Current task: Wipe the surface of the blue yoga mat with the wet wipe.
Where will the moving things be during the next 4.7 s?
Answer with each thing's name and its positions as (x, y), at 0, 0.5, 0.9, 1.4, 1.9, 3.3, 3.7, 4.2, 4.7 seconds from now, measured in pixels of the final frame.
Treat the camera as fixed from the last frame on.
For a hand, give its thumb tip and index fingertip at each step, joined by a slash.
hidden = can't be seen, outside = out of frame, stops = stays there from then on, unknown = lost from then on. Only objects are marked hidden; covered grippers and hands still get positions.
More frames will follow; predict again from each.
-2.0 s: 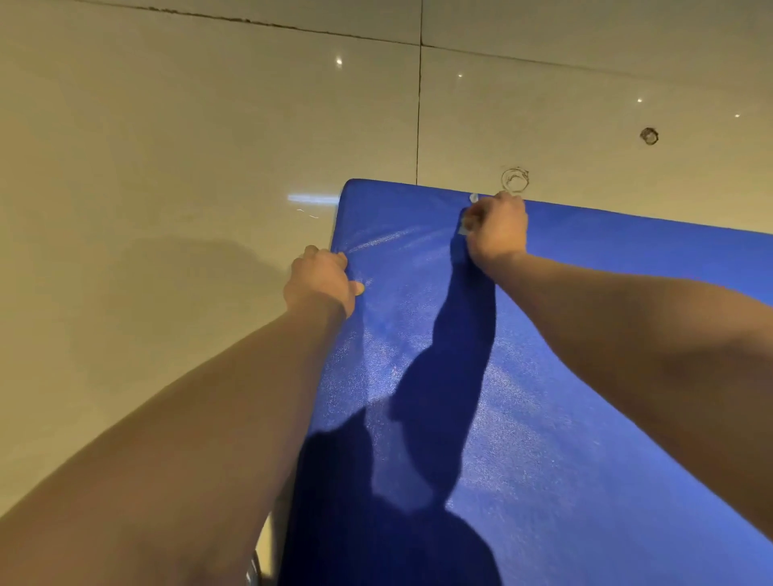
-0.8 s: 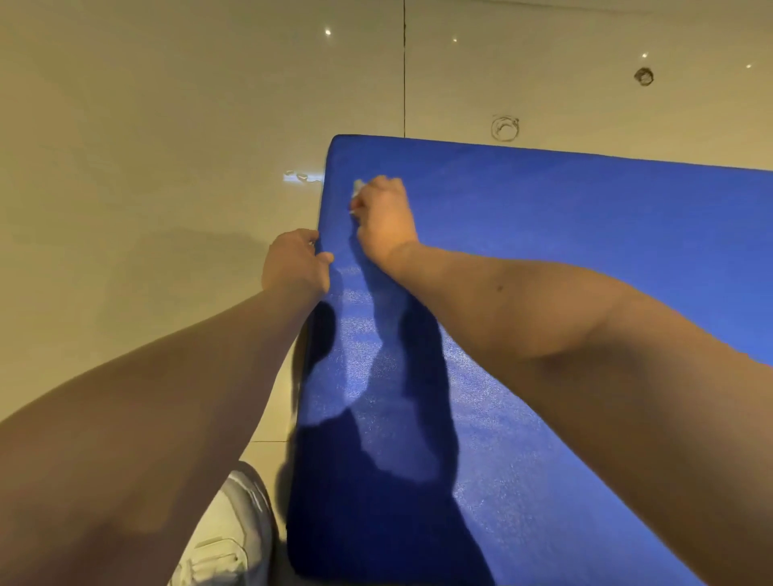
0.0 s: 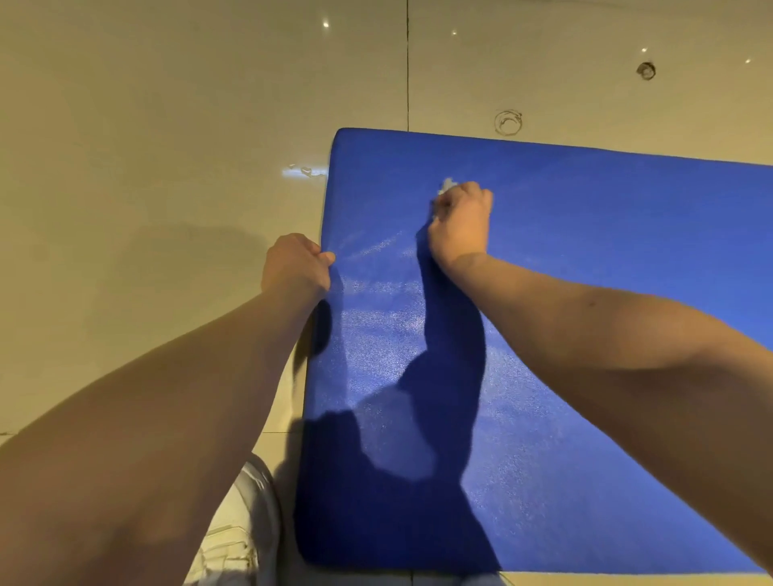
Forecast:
white wet wipe: (444, 191) (422, 212) (441, 211) (358, 253) (413, 258) (338, 282) (464, 285) (331, 297) (465, 302)
left hand: (325, 252)/(319, 261) (324, 263)/(318, 270) (323, 269)/(316, 277) (322, 281)/(314, 288) (321, 285)/(316, 293) (315, 310)/(310, 318) (320, 313)/(314, 320) (318, 331)/(312, 338) (313, 344)/(308, 343)
right hand: (448, 212)/(439, 208) (436, 236)/(424, 236) (442, 240)/(432, 247) (379, 280)/(367, 285) (423, 264)/(413, 258) (356, 309)/(345, 308) (476, 313)/(460, 311) (348, 317)/(333, 317) (475, 331)/(460, 322)

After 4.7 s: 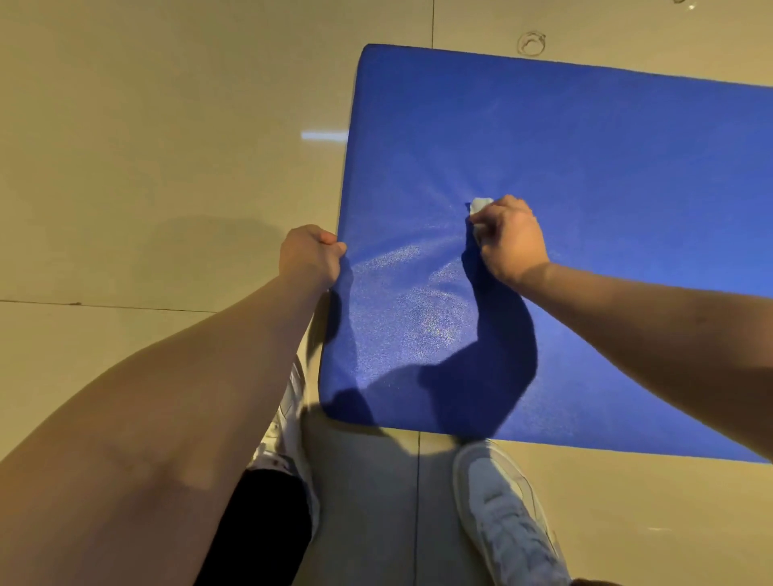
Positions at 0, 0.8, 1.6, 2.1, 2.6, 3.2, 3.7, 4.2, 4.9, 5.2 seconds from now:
white wet wipe: (479, 208) (411, 243) (368, 238) (402, 258) (354, 271) (452, 290) (336, 303) (431, 303) (323, 365) (345, 421)
left hand: (338, 242)/(334, 242) (338, 256)/(335, 256) (338, 268)/(332, 263) (337, 283)/(329, 286) (332, 298)/(326, 301) (331, 334)/(325, 336) (330, 342)/(329, 350) (327, 350)/(324, 357) (314, 379)/(318, 385) (322, 375)/(318, 377)
right hand: (487, 235)/(473, 229) (418, 253)/(417, 258) (378, 249)/(371, 256) (412, 268)/(411, 272) (368, 281)/(365, 289) (462, 299)/(454, 301) (355, 310)/(344, 313) (442, 311)/(437, 318) (348, 374)/(345, 386) (371, 430)/(359, 432)

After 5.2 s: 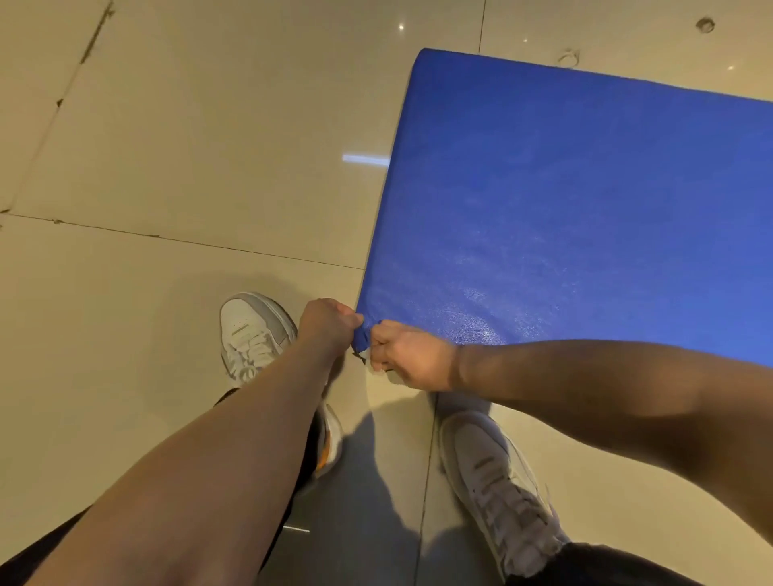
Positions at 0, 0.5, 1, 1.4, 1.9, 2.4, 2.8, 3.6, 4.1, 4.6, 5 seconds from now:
white wet wipe: (372, 360) (383, 323) (468, 355) (426, 340) (407, 330) (437, 194) (367, 233) (372, 199) (430, 215) (604, 167) (735, 132)
left hand: (356, 317)/(352, 320) (363, 303)/(356, 296) (390, 306)/(363, 286) (389, 298)/(367, 278) (399, 279)/(390, 247) (374, 284)/(368, 278) (356, 288)/(358, 297) (377, 248)/(372, 250) (430, 226)/(414, 211) (618, 182)/(588, 131) (696, 141)/(727, 112)
right hand: (395, 372)/(384, 371) (408, 344)/(398, 346) (484, 373)/(478, 370) (448, 342)/(436, 347) (429, 338)/(413, 344) (449, 194)/(448, 202) (382, 230)/(377, 241) (393, 196)/(377, 203) (446, 206)/(444, 196) (619, 207)/(599, 120) (737, 161)/(766, 131)

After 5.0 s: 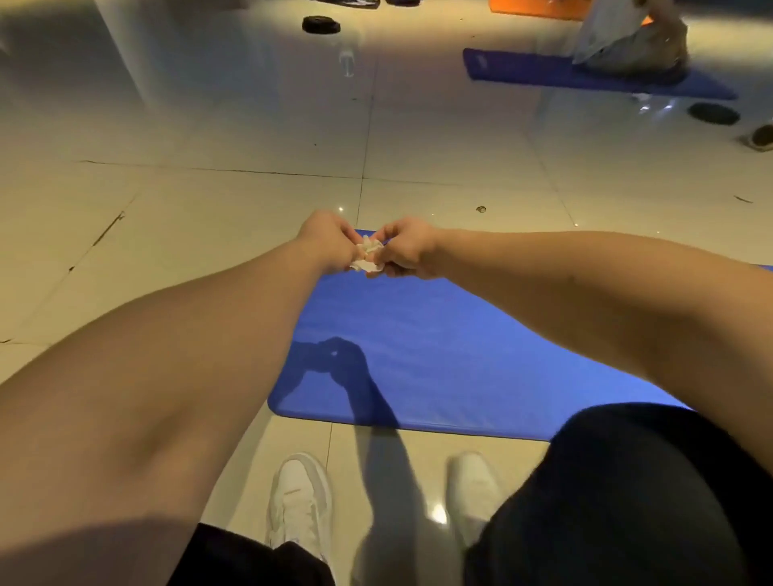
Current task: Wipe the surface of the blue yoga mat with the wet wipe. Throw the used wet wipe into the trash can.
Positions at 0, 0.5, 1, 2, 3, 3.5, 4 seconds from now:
white wet wipe: (367, 255) (389, 300) (516, 142) hidden hidden hidden outside
left hand: (360, 258)/(362, 250) (382, 309)/(379, 304) (505, 145)/(497, 131) unknown
right hand: (374, 263)/(372, 254) (389, 304)/(387, 302) (520, 141)/(524, 156) unknown

